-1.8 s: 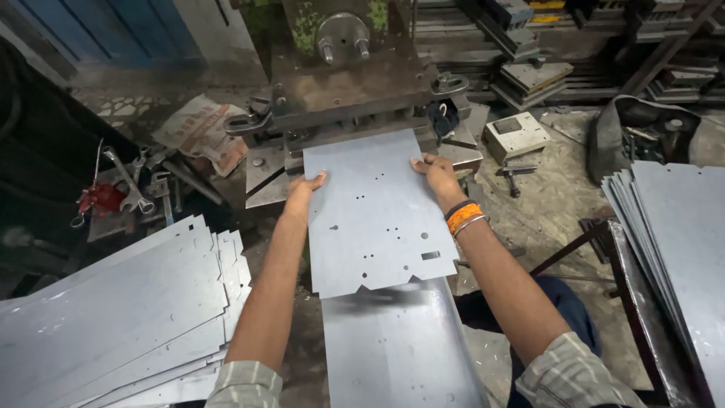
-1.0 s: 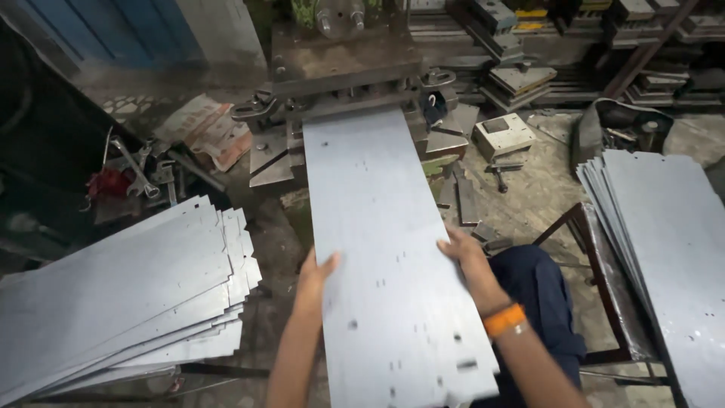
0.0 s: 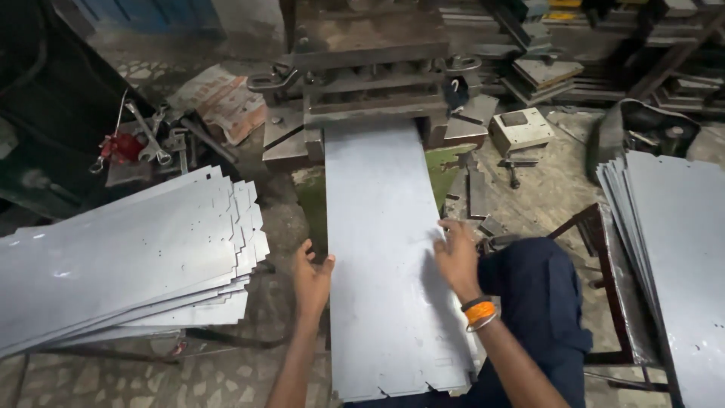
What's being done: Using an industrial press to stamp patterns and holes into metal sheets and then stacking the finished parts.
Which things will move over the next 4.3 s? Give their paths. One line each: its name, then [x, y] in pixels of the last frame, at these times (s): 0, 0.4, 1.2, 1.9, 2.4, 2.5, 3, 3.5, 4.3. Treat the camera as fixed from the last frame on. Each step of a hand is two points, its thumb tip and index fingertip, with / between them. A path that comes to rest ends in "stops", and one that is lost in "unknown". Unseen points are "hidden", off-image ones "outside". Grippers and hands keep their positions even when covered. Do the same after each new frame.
punched grey metal sheet: [389, 258] [371, 230] stops
punched grey metal sheet: [119, 252] [119, 252] [176, 249] [281, 287] [380, 255] [387, 243] [385, 191] [381, 167] [390, 168]
left hand: [334, 258]/[310, 243] [211, 226]/[183, 216] [172, 299]/[173, 313] [252, 320]/[247, 313] [338, 303]/[335, 277] [352, 279]/[341, 260] [336, 192]/[329, 181] [339, 152]/[329, 144] [346, 153]/[339, 146]
right hand: [437, 243]/[438, 224] [294, 258]/[290, 247] [277, 234]/[280, 237] [409, 246]/[389, 257] [437, 267]/[440, 243] [441, 247]/[442, 229] [435, 181]/[435, 166] [422, 139]/[424, 128] [432, 136]/[434, 128]

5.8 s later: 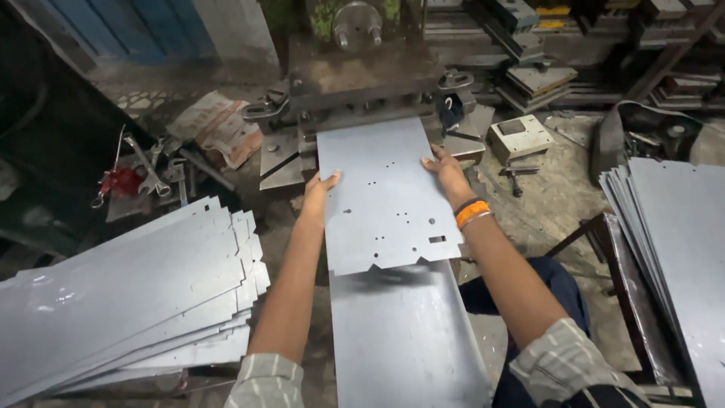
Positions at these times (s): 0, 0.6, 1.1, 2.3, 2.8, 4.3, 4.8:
punched grey metal sheet: [385, 190] [397, 296] [389, 281] [402, 328] stops
punched grey metal sheet: [119, 289] [119, 289] [119, 289] [151, 298] [193, 300] [391, 249] [378, 203]
left hand: [340, 175]/[331, 168] [351, 311]/[347, 295] [338, 262]/[306, 248] [264, 274]/[245, 263] [173, 340]/[180, 334] [324, 254]/[325, 250] [331, 190]/[324, 177]
right hand: [429, 160]/[437, 147] [443, 290]/[442, 266] [421, 255]/[440, 233] [279, 282]/[285, 279] [290, 309]/[290, 318] [446, 234]/[448, 222] [420, 164]/[419, 153]

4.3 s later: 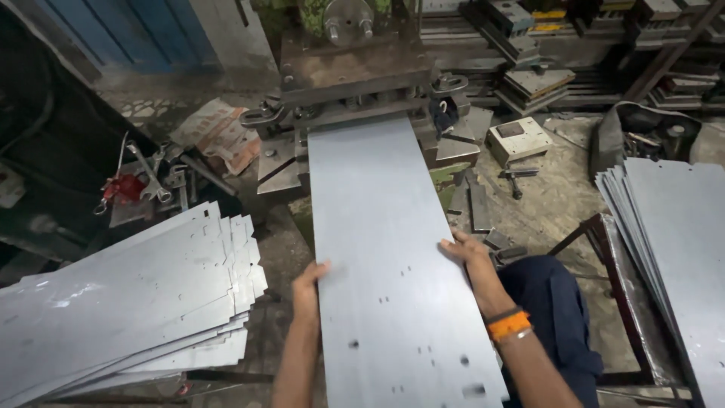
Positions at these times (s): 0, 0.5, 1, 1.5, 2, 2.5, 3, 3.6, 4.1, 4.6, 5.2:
punched grey metal sheet: [391, 261] [381, 203] [379, 191] [382, 190] [379, 191] [381, 197] [382, 221] [393, 355] [380, 317] hidden hidden
left hand: [323, 267]/[323, 263] [329, 203]/[322, 190] [331, 181]/[326, 178] [336, 180]/[329, 175] [335, 181]/[328, 177] [336, 183]/[328, 180] [335, 202]/[325, 196] [345, 353]/[345, 328] [331, 291]/[311, 274] [365, 308]/[337, 295] [315, 311]/[302, 311]
right hand: [446, 245]/[447, 233] [417, 175]/[417, 164] [413, 162]/[412, 153] [417, 163]/[417, 154] [414, 163]/[415, 155] [412, 167]/[415, 161] [421, 183]/[432, 168] [458, 329]/[456, 303] [435, 279]/[443, 258] [426, 279]/[443, 271] [441, 270]/[437, 271]

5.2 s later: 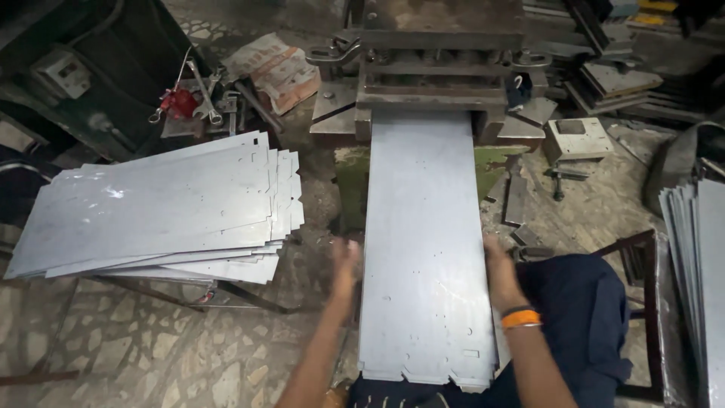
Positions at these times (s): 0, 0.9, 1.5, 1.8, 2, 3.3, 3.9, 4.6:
bundle of grey metal sheets: [425, 244] [433, 242] [493, 246] [492, 241] [485, 245] [519, 256] [522, 265] outside
left hand: [353, 241]/[336, 241] [383, 288]/[383, 287] [449, 288]/[449, 295] [460, 319]/[457, 331] [455, 327]/[450, 339] [442, 179]/[433, 189] [450, 183]/[436, 195] [723, 249]/[663, 250]
right hand: [484, 233]/[477, 236] [486, 293]/[481, 301] [577, 273]/[579, 279] [577, 282]/[585, 302] [570, 293]/[572, 324] [619, 282]/[614, 300] [565, 223]/[566, 241] outside

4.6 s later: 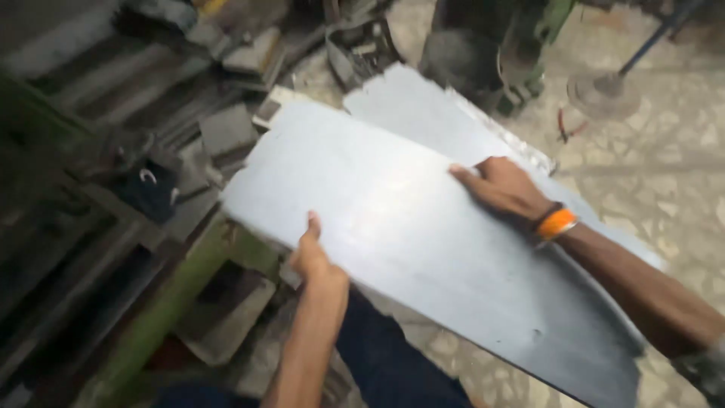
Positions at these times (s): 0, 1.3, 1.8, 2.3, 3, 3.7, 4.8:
bundle of grey metal sheets: [425, 232] [463, 171] [409, 120] stops
punched grey metal sheet: outside outside outside outside outside outside [212, 371]
left hand: [316, 208]/[308, 231] [464, 180]/[445, 156] [360, 212]/[346, 184] outside/[111, 394] outside outside outside
right hand: [458, 171]/[478, 196] [467, 133]/[491, 114] [449, 136]/[464, 112] [149, 362]/[147, 365] outside outside [192, 397]/[177, 382]

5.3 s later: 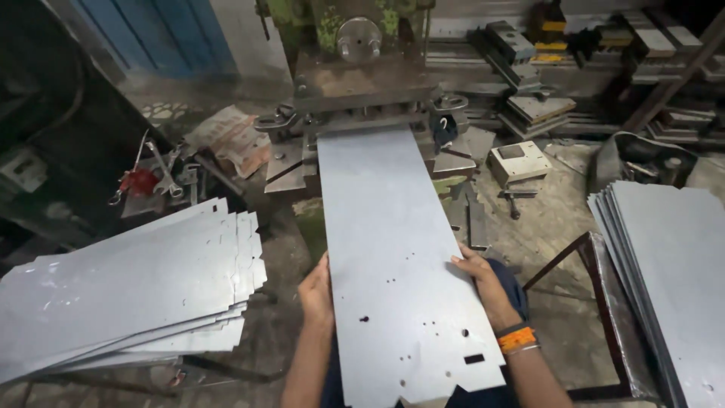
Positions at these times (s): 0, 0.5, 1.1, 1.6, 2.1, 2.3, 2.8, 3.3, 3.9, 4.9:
punched grey metal sheet: [397, 261] [385, 202] [386, 198] [383, 201] [381, 201] [379, 202] [384, 206] [380, 295] [368, 305] [345, 290]
punched grey metal sheet: [119, 283] [119, 283] [119, 283] [119, 283] [119, 283] [119, 283] [119, 283] [119, 283] [119, 283] [169, 325]
left hand: [327, 264]/[328, 250] [344, 189]/[335, 181] [344, 183]/[337, 177] [340, 185]/[333, 180] [341, 186]/[335, 183] [336, 187]/[330, 185] [342, 189]/[336, 182] [343, 288]/[335, 274] [291, 291]/[291, 290] [131, 359]/[156, 361]
right hand: [456, 261]/[454, 247] [422, 180]/[423, 169] [425, 176]/[427, 167] [422, 178]/[424, 170] [417, 181]/[421, 173] [419, 182]/[426, 174] [419, 184]/[428, 170] [414, 264]/[418, 254] [396, 272]/[412, 250] [243, 327]/[255, 317]

